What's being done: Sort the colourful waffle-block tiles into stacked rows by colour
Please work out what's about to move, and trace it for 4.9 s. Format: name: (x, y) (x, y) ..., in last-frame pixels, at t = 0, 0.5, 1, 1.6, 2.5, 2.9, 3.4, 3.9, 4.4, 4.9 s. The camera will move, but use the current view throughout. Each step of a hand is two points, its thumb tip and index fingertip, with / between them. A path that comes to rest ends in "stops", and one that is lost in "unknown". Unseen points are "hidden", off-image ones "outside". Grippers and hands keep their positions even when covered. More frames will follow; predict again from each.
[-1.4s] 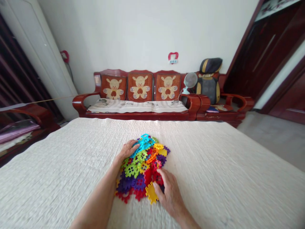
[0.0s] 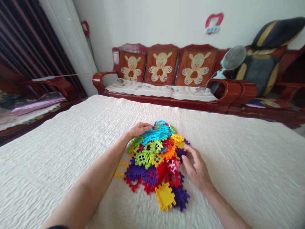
purple window tile: (186, 144) (186, 144) (186, 144) (188, 143) (191, 141) (189, 147) (191, 147) (200, 144) stops
purple waffle tile: (181, 153) (181, 155) (181, 157) (186, 156) (194, 168) stops
solid yellow tile: (181, 144) (181, 144) (181, 144) (183, 149) (195, 159) stops
left hand: (152, 128)/(154, 129) (157, 132)/(159, 131) (158, 133)/(160, 131) stops
right hand: (184, 155)/(184, 147) (183, 159)/(183, 148) (181, 161)/(178, 151) (191, 156)/(186, 150) (191, 140)/(191, 145) (190, 146)/(187, 147) (193, 147)/(191, 147) (203, 142)/(201, 136) (191, 142)/(187, 132) (171, 137)/(168, 132)

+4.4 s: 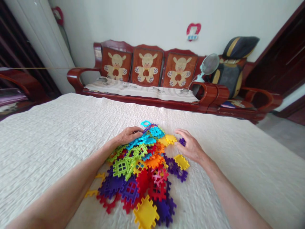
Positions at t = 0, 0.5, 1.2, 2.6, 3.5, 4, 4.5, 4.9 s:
purple lattice tile: (148, 128) (150, 128) (153, 123) (185, 146) (199, 145) stops
left hand: (142, 134)/(144, 134) (143, 136)/(143, 135) (143, 136)/(144, 128) (144, 137)/(144, 132) (143, 137)/(144, 132) (142, 134)/(143, 131) (130, 123)/(128, 123) (128, 127)/(127, 126)
right hand: (177, 142)/(173, 132) (157, 138)/(154, 134) (157, 124)/(152, 123) (187, 152)/(183, 142) (201, 148)/(196, 137) (197, 148)/(195, 140) (191, 150)/(185, 146) (214, 145)/(207, 140)

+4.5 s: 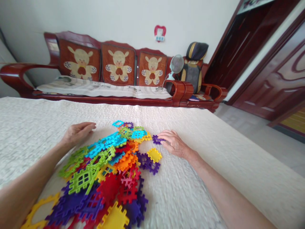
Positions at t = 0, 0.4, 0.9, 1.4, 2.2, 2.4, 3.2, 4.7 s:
purple lattice tile: (170, 136) (170, 136) (170, 136) (170, 137) (172, 137) (181, 130) (181, 125) (181, 126)
purple frame tile: hidden (181, 135) (183, 137) (172, 135) (172, 136) (182, 129) (182, 124) (181, 125)
left hand: (96, 125)/(96, 126) (95, 130)/(95, 129) stops
right hand: (163, 142)/(157, 139) (182, 133)/(177, 130) (184, 141)/(178, 133) (176, 141)/(165, 134) (176, 141)/(167, 134) (183, 135)/(177, 124) (183, 129)/(178, 122) (172, 131)/(170, 129)

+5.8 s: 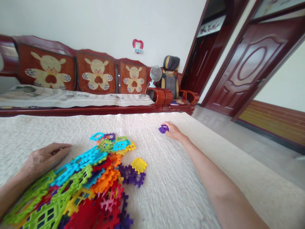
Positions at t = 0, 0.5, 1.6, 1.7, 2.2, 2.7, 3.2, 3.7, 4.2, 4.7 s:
purple waffle tile: (138, 178) (138, 178) (138, 178) (138, 178) (142, 156) (155, 145) (156, 146) (163, 127) stops
right hand: (167, 131)/(161, 125) (166, 133)/(160, 125) (144, 175)/(136, 167) (143, 189)/(132, 177) (143, 158)/(138, 157) (156, 146)/(154, 136) (161, 148)/(150, 143) (166, 129)/(161, 124) (165, 131)/(161, 124) (163, 131)/(160, 125)

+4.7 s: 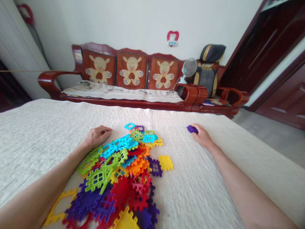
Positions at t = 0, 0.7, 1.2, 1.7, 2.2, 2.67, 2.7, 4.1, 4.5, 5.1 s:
left hand: (110, 132)/(111, 132) (108, 131)/(112, 131) (114, 135)/(118, 135) (125, 136)/(128, 136) (128, 126)/(130, 126) (144, 129)/(141, 125) (144, 128)/(141, 125) (170, 197)/(171, 169) (159, 180)/(161, 158) (118, 157)/(122, 149)
right hand: (194, 133)/(191, 126) (178, 149)/(173, 141) (176, 151)/(171, 143) stops

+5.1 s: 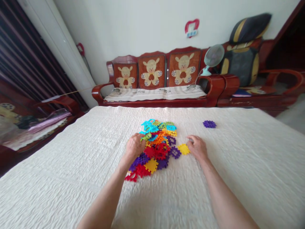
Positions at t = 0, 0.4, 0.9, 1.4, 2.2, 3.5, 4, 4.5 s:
purple cut-out tile: hidden hidden (153, 136) (153, 136) (159, 133) (181, 140) stops
left hand: (145, 142)/(147, 137) (146, 139)/(148, 136) (142, 137)/(141, 138) (146, 137)/(146, 136) (153, 131)/(155, 131) (158, 133)/(157, 134) (161, 136)/(162, 135) (146, 143)/(145, 143)

